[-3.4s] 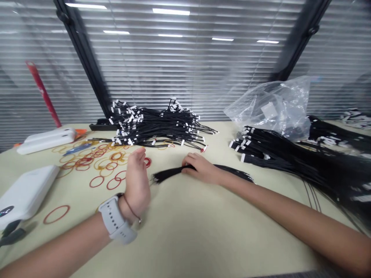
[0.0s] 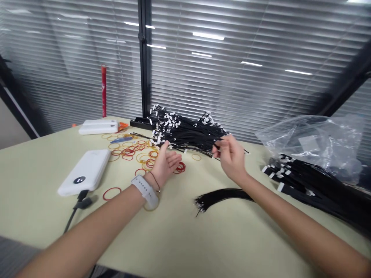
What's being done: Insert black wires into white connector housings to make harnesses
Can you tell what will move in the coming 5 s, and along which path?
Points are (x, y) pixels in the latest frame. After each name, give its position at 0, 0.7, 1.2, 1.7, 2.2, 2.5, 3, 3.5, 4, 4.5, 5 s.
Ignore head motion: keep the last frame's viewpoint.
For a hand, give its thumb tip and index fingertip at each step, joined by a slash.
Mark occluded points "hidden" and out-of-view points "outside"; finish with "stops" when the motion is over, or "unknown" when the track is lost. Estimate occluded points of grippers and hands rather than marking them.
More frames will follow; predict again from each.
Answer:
black wire harness with white connector: (209, 154) (225, 178) (232, 179) (236, 181) (242, 181) (242, 181) (244, 182) stops
left hand: (171, 142)/(179, 151) (195, 164)/(193, 169) (200, 175)/(198, 177) (201, 177)/(199, 169) (204, 177)/(202, 174) (205, 181)/(203, 177) (206, 182)/(205, 177) (208, 184)/(207, 179) stops
right hand: (222, 139)/(216, 147) (256, 170)/(254, 167) (216, 201)/(216, 205) (221, 193)/(218, 202) (220, 183)/(217, 185) (220, 182)/(219, 187) (218, 183)/(218, 190) stops

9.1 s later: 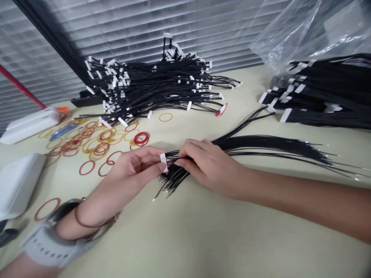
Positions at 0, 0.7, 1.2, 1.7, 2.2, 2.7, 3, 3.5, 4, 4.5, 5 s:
right hand: (178, 161)/(183, 164) (178, 163)/(183, 167) (175, 164)/(181, 169) (186, 148)/(185, 155) (183, 152)/(181, 160) (183, 155)/(186, 164) (184, 156)/(186, 163) (184, 160)/(185, 165) (186, 164)/(186, 168) (185, 166)/(185, 170) (182, 165)/(183, 170)

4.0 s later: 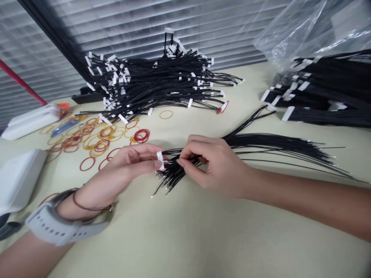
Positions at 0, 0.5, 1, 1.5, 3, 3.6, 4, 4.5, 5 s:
left hand: (163, 164)/(166, 156) (164, 165)/(167, 157) (166, 166)/(169, 160) (167, 166)/(169, 160) (167, 166)/(169, 159) (169, 165)/(170, 158) (169, 166)/(169, 159) (171, 168)/(176, 157) (173, 169)/(178, 156)
right hand: (186, 161)/(185, 165) (184, 163)/(184, 167) (181, 162)/(183, 167) (182, 161)/(183, 166) (183, 162)/(184, 167) (180, 159)/(182, 165) (181, 161)/(183, 166) (179, 163)/(182, 168) (179, 164)/(180, 169)

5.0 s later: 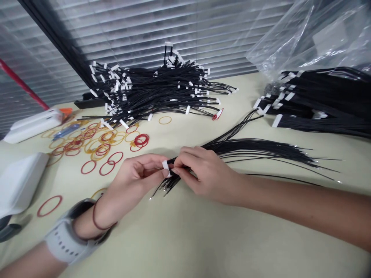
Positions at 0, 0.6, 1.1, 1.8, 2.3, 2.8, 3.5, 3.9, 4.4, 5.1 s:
left hand: (172, 171)/(175, 160) (169, 165)/(172, 158) (163, 163)/(163, 157) (163, 162)/(163, 156) (162, 162)/(162, 157) (162, 164)/(162, 157) (165, 170)/(166, 163) (166, 169)/(167, 162) (166, 169)/(169, 162) (168, 171)/(171, 167)
right hand: (176, 167)/(178, 171) (178, 159)/(180, 163) (184, 172)/(183, 177) (180, 167)/(177, 171) (181, 157)/(182, 165) (181, 157)/(182, 164) (180, 161)/(182, 167) (180, 161)/(182, 168) (180, 162)/(183, 170) (179, 165)/(182, 172)

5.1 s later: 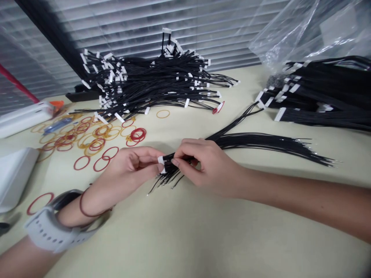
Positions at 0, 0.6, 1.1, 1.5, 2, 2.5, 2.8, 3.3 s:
black wire harness with white connector: (214, 136) (214, 135) (214, 137) (214, 134) (212, 134) (210, 136) stops
left hand: (166, 166)/(169, 163) (170, 170)/(175, 166) (171, 175)/(176, 173) (167, 168)/(171, 164) (155, 159)/(160, 140) (150, 152)/(163, 147) (156, 145)/(159, 144) (164, 157)/(162, 166)
right hand: (178, 160)/(180, 167) (178, 162)/(180, 170) (177, 166)/(179, 175) (177, 157)/(179, 164) (176, 144)/(179, 152) (179, 139)/(171, 138) (197, 171)/(190, 178) (198, 168)/(197, 177)

